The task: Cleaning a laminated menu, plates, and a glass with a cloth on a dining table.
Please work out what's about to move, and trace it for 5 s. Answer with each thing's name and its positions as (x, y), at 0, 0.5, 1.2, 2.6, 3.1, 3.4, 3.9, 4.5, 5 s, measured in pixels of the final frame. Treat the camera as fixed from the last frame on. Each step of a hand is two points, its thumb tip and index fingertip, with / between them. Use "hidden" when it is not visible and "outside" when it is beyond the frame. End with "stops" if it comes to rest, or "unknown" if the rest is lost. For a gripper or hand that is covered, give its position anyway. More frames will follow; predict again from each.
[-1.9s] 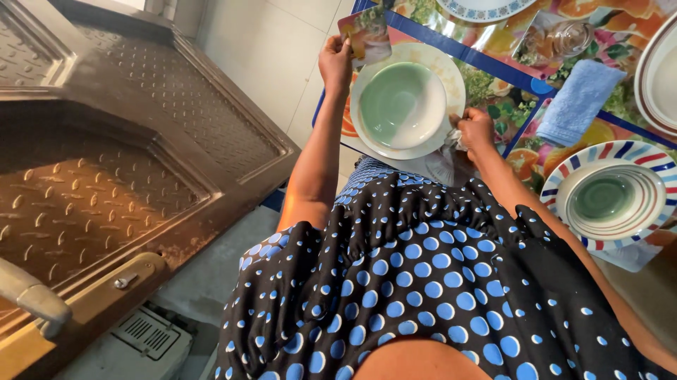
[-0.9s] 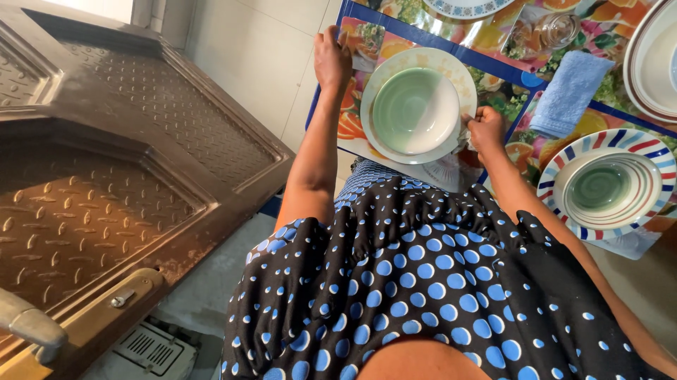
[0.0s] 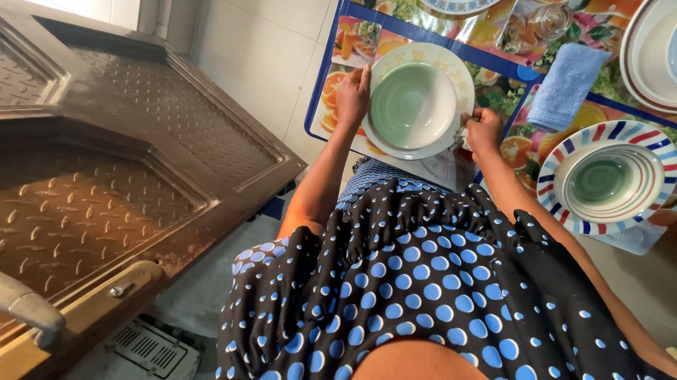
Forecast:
crumpled white cloth: (465, 136) (476, 132) (476, 132) (597, 199) outside outside outside outside outside
left hand: (368, 66)/(368, 78) (370, 52)/(363, 47) (385, 55)/(376, 19) (593, 176)/(606, 170) outside outside outside outside outside
right hand: (462, 113)/(465, 114) (475, 110)/(479, 105) (477, 111)/(483, 105) (588, 208)/(630, 183) outside outside outside outside outside

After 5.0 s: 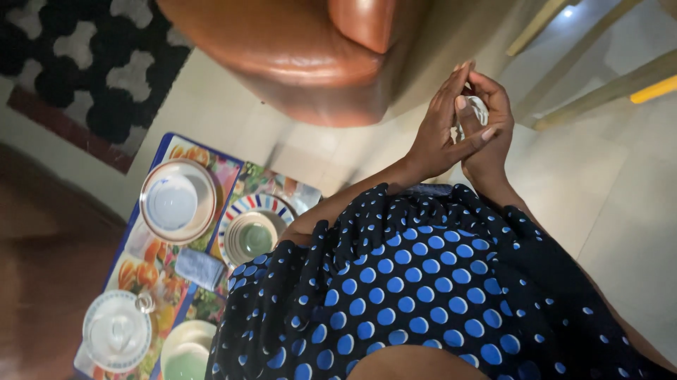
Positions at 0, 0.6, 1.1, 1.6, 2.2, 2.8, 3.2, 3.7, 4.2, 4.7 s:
crumpled white cloth: (473, 113) (527, 30) outside outside outside outside outside outside outside outside
left hand: (489, 133)/(465, 66) (539, 52)/outside outside outside outside outside outside outside outside outside
right hand: (461, 99)/(471, 77) (520, 11)/(532, 1) outside outside outside outside outside outside outside outside

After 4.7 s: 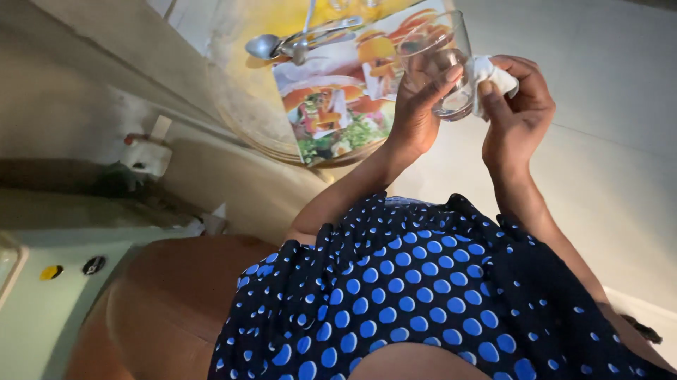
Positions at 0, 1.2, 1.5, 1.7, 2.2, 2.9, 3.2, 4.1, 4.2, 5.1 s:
crumpled white cloth: (493, 79) (571, 126) (523, 146) (513, 156) (583, 184) outside outside outside outside outside
clear drinking glass: (440, 65) (570, 64) (556, 78) (548, 86) (600, 125) outside outside outside outside outside
left hand: (452, 76)/(446, 44) (584, 84)/(582, 45) (570, 105)/(571, 56) (567, 111)/(569, 62) (611, 142)/(618, 113) outside outside outside outside outside
right hand: (484, 85)/(493, 70) (557, 129)/(578, 118) (521, 148)/(532, 130) (508, 159)/(516, 145) (568, 191)/(589, 191) outside outside outside outside outside

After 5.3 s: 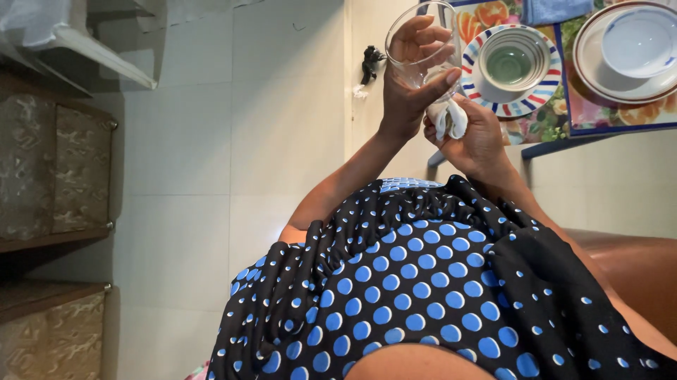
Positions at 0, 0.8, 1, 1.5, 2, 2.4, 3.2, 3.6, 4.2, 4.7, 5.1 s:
crumpled white cloth: (449, 116) (546, 84) (545, 78) outside outside outside outside outside outside outside outside
clear drinking glass: (425, 52) (488, 27) (492, 21) outside outside outside outside outside outside outside outside
left hand: (455, 78)/(429, 26) (513, 40)/outside (516, 35)/outside outside outside outside outside outside outside outside outside
right hand: (458, 94)/(438, 94) (564, 50)/(551, 62) (549, 50)/(561, 52) outside outside outside outside outside outside outside outside

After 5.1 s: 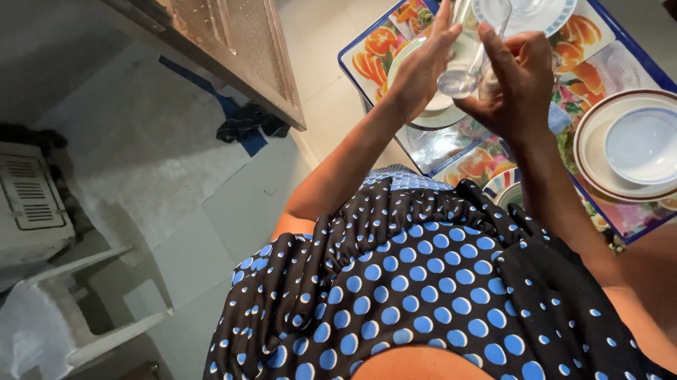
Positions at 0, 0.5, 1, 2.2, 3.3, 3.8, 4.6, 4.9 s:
crumpled white cloth: (490, 82) (481, 4) outside (433, 20) (429, 24) (439, 36) (516, 56) (560, 97)
clear drinking glass: (471, 47) outside outside (424, 3) (421, 9) (421, 2) stops
left hand: (451, 28)/outside outside outside (426, 4)/outside (423, 9)/(427, 5) outside (517, 48)/(533, 8) (563, 114)/(589, 58)
right hand: (457, 89)/(486, 31) (447, 11)/outside outside (411, 18)/outside (409, 22)/(434, 0) (426, 21)/(449, 9) (505, 53)/(526, 26) (558, 86)/(591, 62)

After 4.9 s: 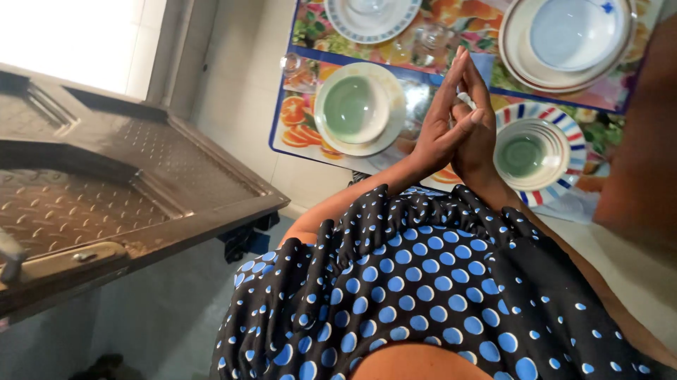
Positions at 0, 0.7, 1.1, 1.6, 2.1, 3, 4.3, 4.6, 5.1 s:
crumpled white cloth: (465, 100) hidden hidden hidden outside hidden hidden hidden hidden
left hand: (480, 115)/(462, 58) (606, 179)/(629, 126) (610, 196)/(639, 142) (622, 254)/(669, 202) outside outside outside outside outside
right hand: (457, 96)/(466, 56) (579, 146)/(603, 115) (591, 157)/(656, 141) (617, 208)/outside outside outside outside outside outside

